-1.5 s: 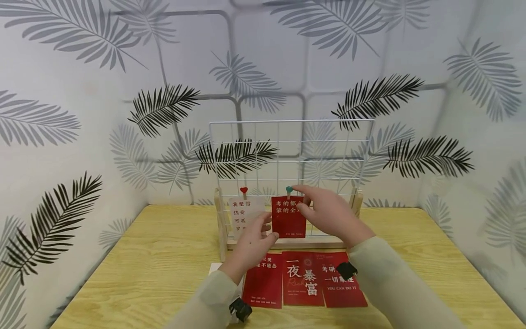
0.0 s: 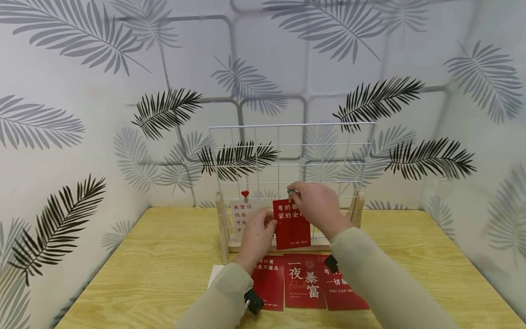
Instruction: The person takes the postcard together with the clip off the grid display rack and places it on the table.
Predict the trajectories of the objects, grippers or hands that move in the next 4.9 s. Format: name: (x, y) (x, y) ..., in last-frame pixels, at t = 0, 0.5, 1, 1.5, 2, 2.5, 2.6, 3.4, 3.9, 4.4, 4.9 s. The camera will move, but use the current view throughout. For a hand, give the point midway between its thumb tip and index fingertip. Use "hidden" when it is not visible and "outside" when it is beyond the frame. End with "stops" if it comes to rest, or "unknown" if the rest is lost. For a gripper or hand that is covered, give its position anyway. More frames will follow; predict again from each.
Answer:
red postcard with white Chinese text: (292, 225) (290, 225) (290, 226) (285, 228) (276, 234) (264, 239) (261, 240) (240, 241) (224, 244) (207, 245) (193, 241)
wooden clip with teal heart: (291, 194) (292, 195) (293, 197) (293, 194) (301, 196) (308, 198) (313, 198) (331, 210) (346, 220) (364, 228) (381, 242)
left hand: (277, 214) (275, 214) (275, 213) (270, 215) (262, 222) (252, 223) (249, 223) (229, 226) (214, 226) (200, 229) (187, 226)
right hand: (288, 190) (289, 192) (290, 194) (292, 192) (299, 193) (308, 192) (311, 193) (327, 204) (343, 213) (357, 220) (371, 233)

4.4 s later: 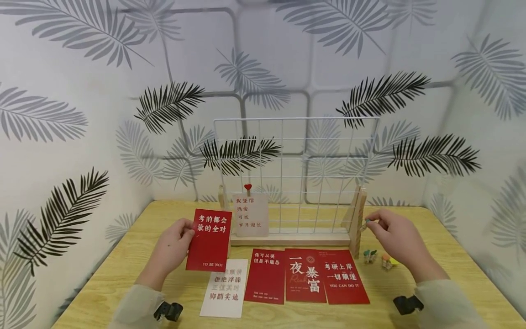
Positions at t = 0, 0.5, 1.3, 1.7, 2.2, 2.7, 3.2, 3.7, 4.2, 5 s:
red postcard with white Chinese text: (210, 239) (191, 233) (207, 225) (210, 231) (210, 232) (208, 240) stops
wooden clip with teal heart: (366, 225) (382, 239) (399, 266) (402, 268) stops
left hand: (202, 224) (189, 220) (199, 216) (203, 219) (204, 219) (205, 221) (212, 215) (218, 212) (224, 212) (238, 211)
right hand: (359, 217) (373, 230) (389, 251) (390, 254) (389, 255) (390, 251) (380, 247) (368, 243) (354, 242) (314, 227)

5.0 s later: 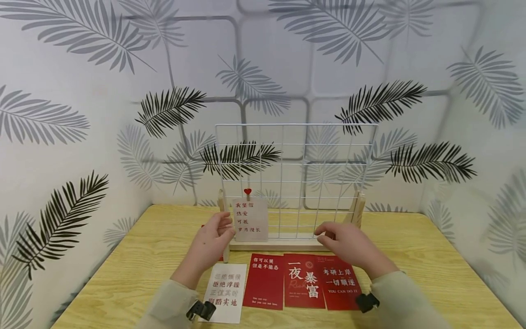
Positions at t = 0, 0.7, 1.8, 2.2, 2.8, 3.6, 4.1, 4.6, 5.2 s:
white postcard with red Chinese text: (250, 219) (250, 219) (253, 225) (251, 226) (249, 228) (244, 230) (235, 234) (220, 233) (198, 234)
wooden clip with red heart: (247, 194) (247, 194) (247, 194) (248, 194) (249, 197) (257, 199) (276, 211) (299, 224) (331, 236)
left hand: (237, 215) (243, 216) (242, 217) (240, 217) (237, 214) (233, 217) (225, 222) (210, 221) (190, 220)
right hand: (313, 232) (270, 206) (249, 190) (250, 191) (250, 192) (259, 195) (276, 207) (298, 219) (328, 228)

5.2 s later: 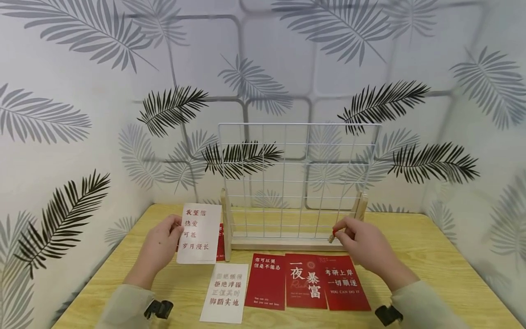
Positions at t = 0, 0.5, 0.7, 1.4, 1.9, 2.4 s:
white postcard with red Chinese text: (200, 234) (187, 235) (185, 236) (179, 241) (177, 247) (178, 251)
wooden clip with red heart: (333, 236) (354, 250) (360, 257) (372, 280) (376, 291) (377, 293)
left hand: (192, 220) (180, 223) (178, 223) (174, 227) (174, 230) (170, 231)
right hand: (330, 228) (348, 240) (353, 247) (364, 266) (368, 274) (366, 275)

